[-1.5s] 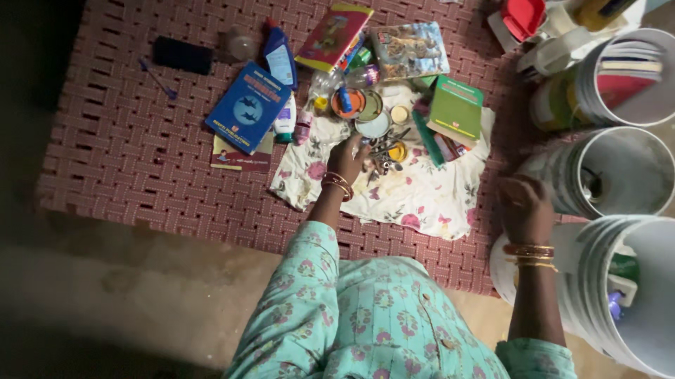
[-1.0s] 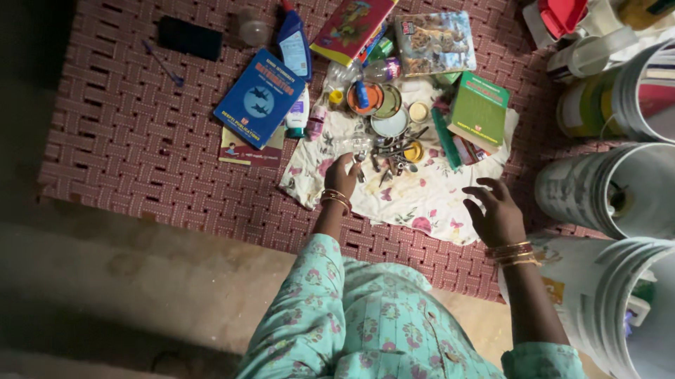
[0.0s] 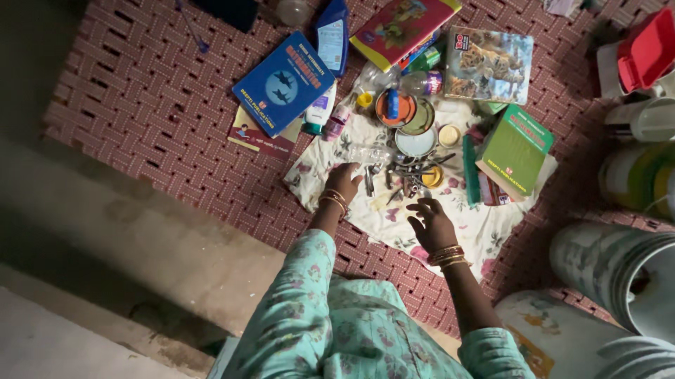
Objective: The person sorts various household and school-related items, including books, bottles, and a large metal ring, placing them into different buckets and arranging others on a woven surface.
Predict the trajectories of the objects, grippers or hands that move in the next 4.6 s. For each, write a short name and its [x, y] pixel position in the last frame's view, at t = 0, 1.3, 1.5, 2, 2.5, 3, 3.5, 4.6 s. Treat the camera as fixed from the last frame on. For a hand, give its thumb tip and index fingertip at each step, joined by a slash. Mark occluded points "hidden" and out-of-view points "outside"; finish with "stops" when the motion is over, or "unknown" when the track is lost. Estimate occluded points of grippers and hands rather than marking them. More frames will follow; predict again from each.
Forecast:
clear plastic bottle: [367, 156] [359, 170] [360, 180] [419, 177] [494, 217] [581, 333] outside outside
left hand: [361, 177]/[358, 164] [359, 197]/[345, 183] [363, 205]/[348, 198] [413, 200]/[406, 181] [472, 243]/[473, 218] [544, 346]/[555, 316] outside outside
right hand: [410, 218]/[410, 208] [420, 219]/[421, 209] [426, 227]/[427, 216] [458, 262]/[462, 251] [491, 306]/[499, 298] outside outside outside

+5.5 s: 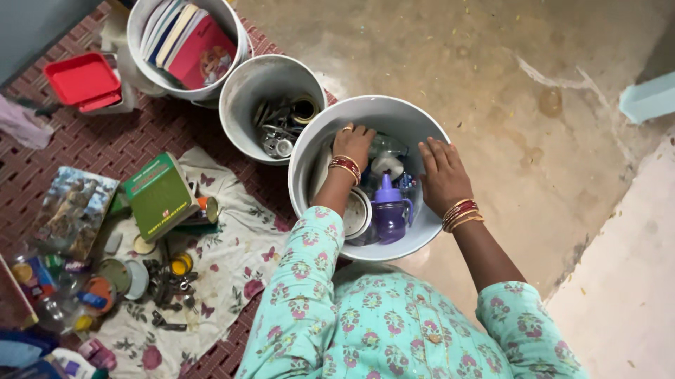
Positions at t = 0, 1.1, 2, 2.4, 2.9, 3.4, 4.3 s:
clear plastic bottle: [385, 145] [393, 145] [391, 149] [390, 150] [386, 160] stops
left hand: [364, 144]/[372, 135] [378, 158]/[390, 151] [373, 159]/[387, 143] [370, 155]/[384, 141] [365, 143]/[366, 124] [305, 186]/[298, 169] [185, 300]/[168, 290]
right hand: [422, 176]/[423, 144] [427, 174]/[426, 146] [427, 174]/[424, 148] [426, 174]/[425, 147] [419, 167]/[422, 142] [423, 171]/[427, 153] [318, 181]/[324, 152]

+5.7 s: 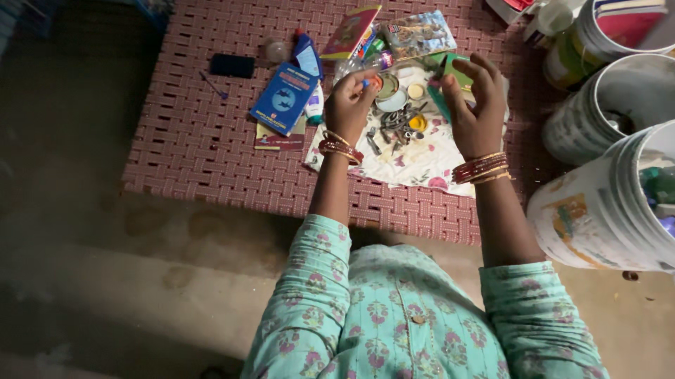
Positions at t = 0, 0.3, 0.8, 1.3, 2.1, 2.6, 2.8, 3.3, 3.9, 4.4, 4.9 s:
metal tube with flat bracket end: [372, 141] [372, 141] [372, 141] [372, 141] [372, 141] [372, 146] [372, 147] [372, 152] [372, 157] [377, 154] [384, 138]
slim flat steel piece: hidden hidden [391, 150] [391, 150] [391, 150] [391, 150] [391, 150] [391, 152] [395, 150] [396, 150] [393, 126]
left hand: [376, 82]/[374, 72] [358, 88]/[354, 78] [360, 96]/[357, 88] [373, 114]/[370, 107] [372, 151]/[369, 146] [381, 156]/[366, 131] [378, 150]/[373, 128] [369, 151]/[372, 147] [367, 154]/[369, 151] [374, 150]/[374, 147] [385, 132]/[384, 127]
right hand: [446, 79]/[457, 62] [425, 70]/[429, 60] [407, 69]/[410, 64] [417, 92]/[418, 94] [393, 150]/[392, 147] [389, 157]/[389, 153] [390, 158]/[389, 155] [388, 162]/[390, 153] [391, 153]/[397, 152] [389, 153]/[400, 146] [396, 125]/[401, 123]

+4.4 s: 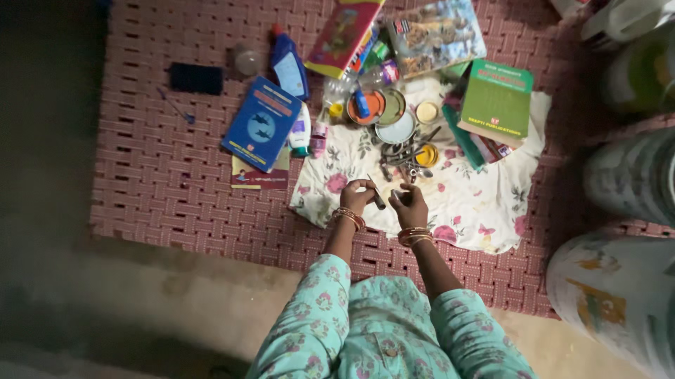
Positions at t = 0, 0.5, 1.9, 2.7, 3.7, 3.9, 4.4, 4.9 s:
metal tube with flat bracket end: [377, 196] [383, 199] [603, 354] outside outside outside outside outside
slim flat steel piece: [399, 195] [395, 187] [640, 361] outside outside outside outside outside
left hand: [373, 190]/[373, 186] [384, 186]/[383, 181] [634, 331]/[611, 314] outside outside outside outside outside
right hand: [391, 200]/[404, 189] [398, 190]/[404, 181] [632, 371]/[652, 360] outside outside outside outside outside

